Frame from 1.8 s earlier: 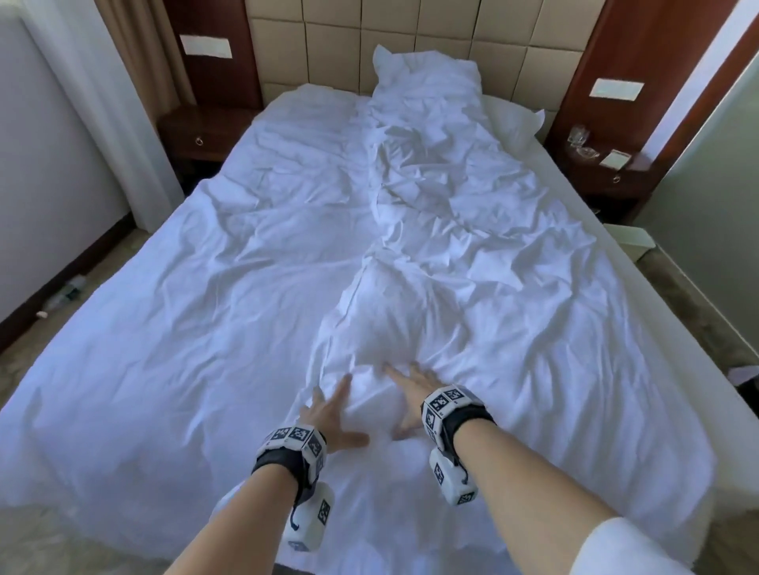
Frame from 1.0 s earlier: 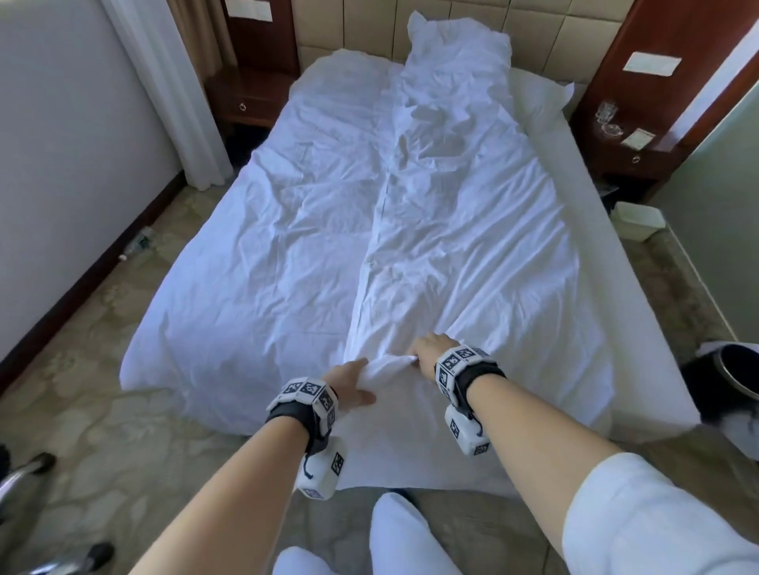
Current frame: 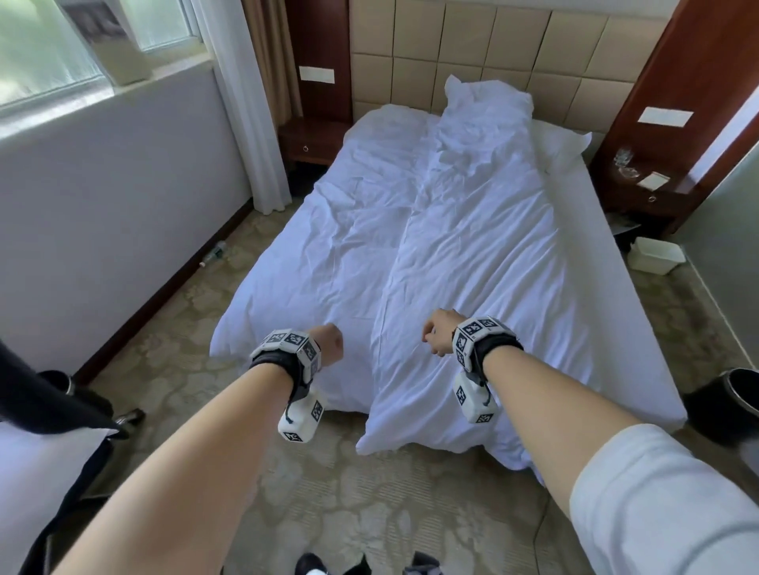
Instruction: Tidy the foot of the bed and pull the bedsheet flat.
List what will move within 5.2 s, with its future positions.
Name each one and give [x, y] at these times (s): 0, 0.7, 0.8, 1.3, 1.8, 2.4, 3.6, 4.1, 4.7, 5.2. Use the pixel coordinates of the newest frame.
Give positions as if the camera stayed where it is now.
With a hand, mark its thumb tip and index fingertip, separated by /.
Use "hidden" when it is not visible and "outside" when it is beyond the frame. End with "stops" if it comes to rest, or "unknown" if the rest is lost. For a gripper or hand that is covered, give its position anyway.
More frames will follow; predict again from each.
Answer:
left hand: [334, 347]/[333, 356] [159, 300]/[165, 308] [138, 287]/[147, 295] [87, 209]/[96, 220] [103, 152]/[109, 159] [172, 107]/[174, 112] [291, 71]/[294, 78] [297, 56]/[299, 61] [330, 64]/[330, 66] [357, 86]/[363, 86]
right hand: [432, 338]/[425, 345] [258, 273]/[254, 281] [237, 265]/[233, 272] [178, 189]/[173, 199] [173, 147]/[167, 153] [229, 107]/[225, 112] [333, 80]/[330, 81] [335, 67]/[335, 70] [356, 70]/[355, 74] [371, 91]/[371, 95]

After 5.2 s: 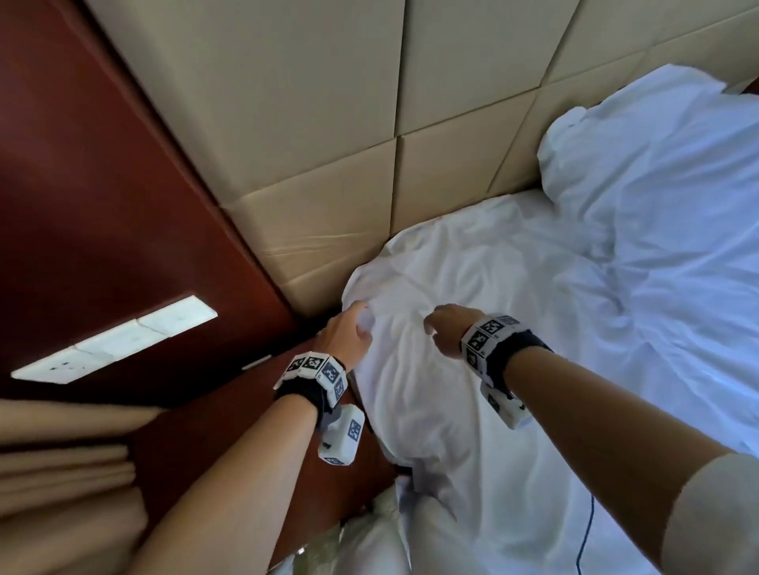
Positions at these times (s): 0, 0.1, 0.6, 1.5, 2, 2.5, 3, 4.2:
white duvet (bedsheet): [629, 326] [629, 326] [542, 283] [656, 320] outside outside outside outside
left hand: [365, 336]/[372, 308] [377, 333]/[380, 307] [392, 324]/[379, 292] [423, 345]/[399, 339] [547, 395]/[531, 377] outside/[549, 461] outside outside
right hand: [441, 333]/[428, 332] [432, 322]/[416, 315] [407, 299]/[387, 271] [491, 313]/[468, 287] [451, 500]/[552, 402] [649, 563]/[641, 546] outside outside

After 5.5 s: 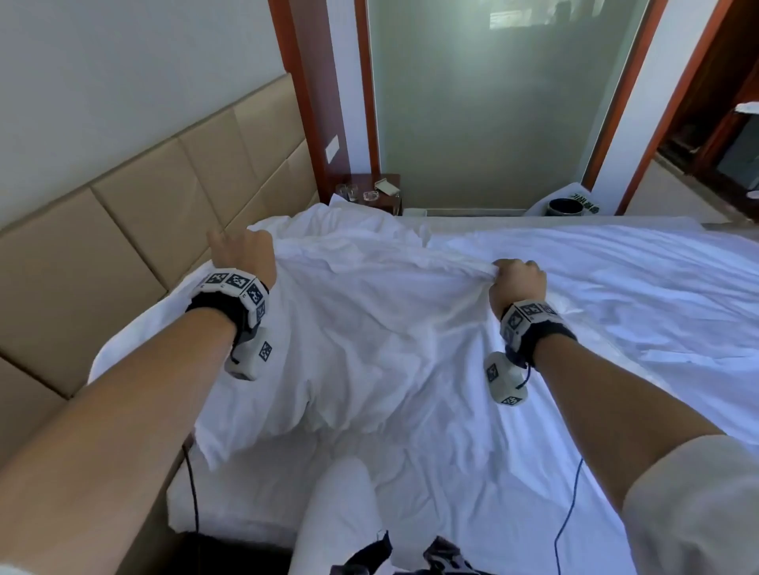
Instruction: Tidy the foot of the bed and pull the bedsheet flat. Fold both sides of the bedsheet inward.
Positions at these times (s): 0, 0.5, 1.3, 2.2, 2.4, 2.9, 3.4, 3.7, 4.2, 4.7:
white duvet (bedsheet): [463, 320] [415, 256] [384, 214] [483, 313] stops
left hand: [252, 254]/[265, 259] [288, 183]/[296, 185] [302, 149]/[310, 153] [353, 217]/[350, 223] [356, 222]/[354, 230] [364, 257]/[366, 265] [501, 334]/[504, 341] [576, 358]/[574, 368] outside outside
right hand: [509, 291]/[496, 289] [484, 205]/[474, 204] [462, 166]/[455, 166] [458, 204]/[454, 209] [446, 208]/[443, 213] [464, 233]/[463, 237] [653, 312]/[647, 317] [754, 354]/[742, 359] outside outside

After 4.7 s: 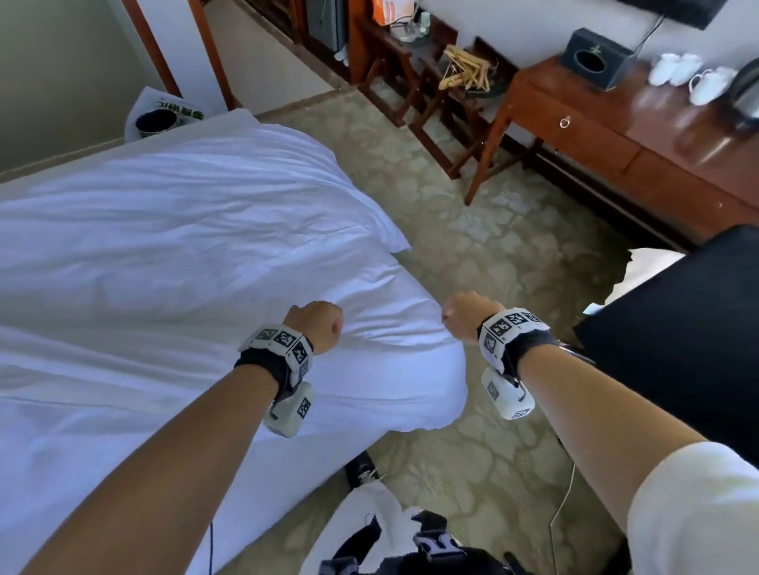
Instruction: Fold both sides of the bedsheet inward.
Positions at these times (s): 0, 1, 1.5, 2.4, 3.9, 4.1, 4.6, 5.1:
white duvet (bedsheet): [178, 279] [203, 315] [230, 319] [207, 283] [264, 214] [256, 183] [166, 216] [175, 224]
left hand: [326, 324]/[334, 332] [349, 442]/[343, 394] [328, 414]/[337, 387] [377, 327]/[384, 322] [259, 70]/[256, 71] [233, 24]/[229, 25] [227, 32]/[216, 30] [292, 44]/[290, 50]
right hand: [453, 316]/[449, 325] [392, 440]/[375, 389] [392, 418]/[367, 382] [429, 334]/[422, 320] [354, 60]/[348, 68] [323, 24]/[327, 27] [282, 27]/[276, 35] [270, 17]/[273, 28]

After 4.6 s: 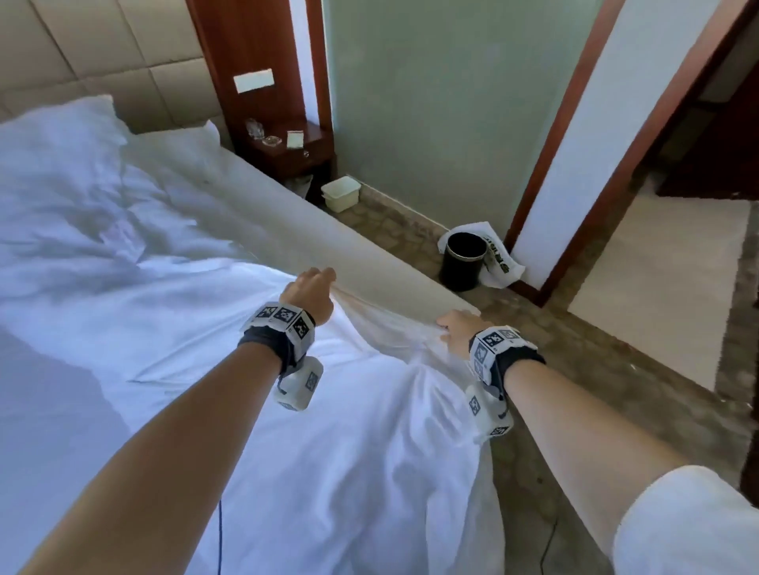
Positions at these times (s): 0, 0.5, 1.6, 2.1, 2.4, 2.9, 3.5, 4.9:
left hand: [317, 291]/[333, 276] [301, 386]/[317, 383] [492, 306]/[488, 310] [544, 199]/[539, 207] [546, 152]/[544, 158] [482, 114]/[483, 121] [407, 125]/[408, 132] [268, 116]/[269, 122]
right hand: [445, 338]/[441, 333] [418, 320]/[415, 330] [576, 251]/[575, 263] [599, 188]/[600, 197] [586, 146]/[580, 153] [502, 108]/[499, 115] [411, 107]/[411, 112] [259, 93]/[259, 99]

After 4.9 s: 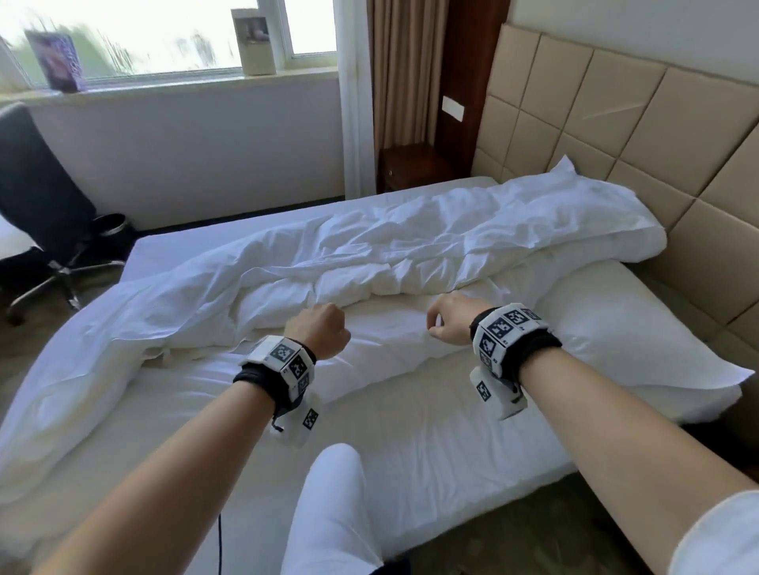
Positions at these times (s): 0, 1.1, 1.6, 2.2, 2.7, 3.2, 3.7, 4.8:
white duvet (bedsheet): [350, 273] [350, 273] [340, 274] [332, 296] [328, 284] [329, 286] [318, 291] [342, 263]
left hand: [339, 330]/[336, 334] [307, 277]/[307, 258] [307, 282]/[304, 284] [308, 327]/[307, 311] [299, 279]/[295, 281] [315, 323]/[310, 286] [290, 311]/[295, 306] [286, 294]/[284, 298]
right hand: [432, 330]/[431, 334] [358, 262]/[361, 259] [350, 273]/[345, 264] [369, 322]/[350, 290] [361, 256]/[363, 261] [359, 259]/[357, 256] [352, 262]/[351, 258] [365, 261]/[365, 259]

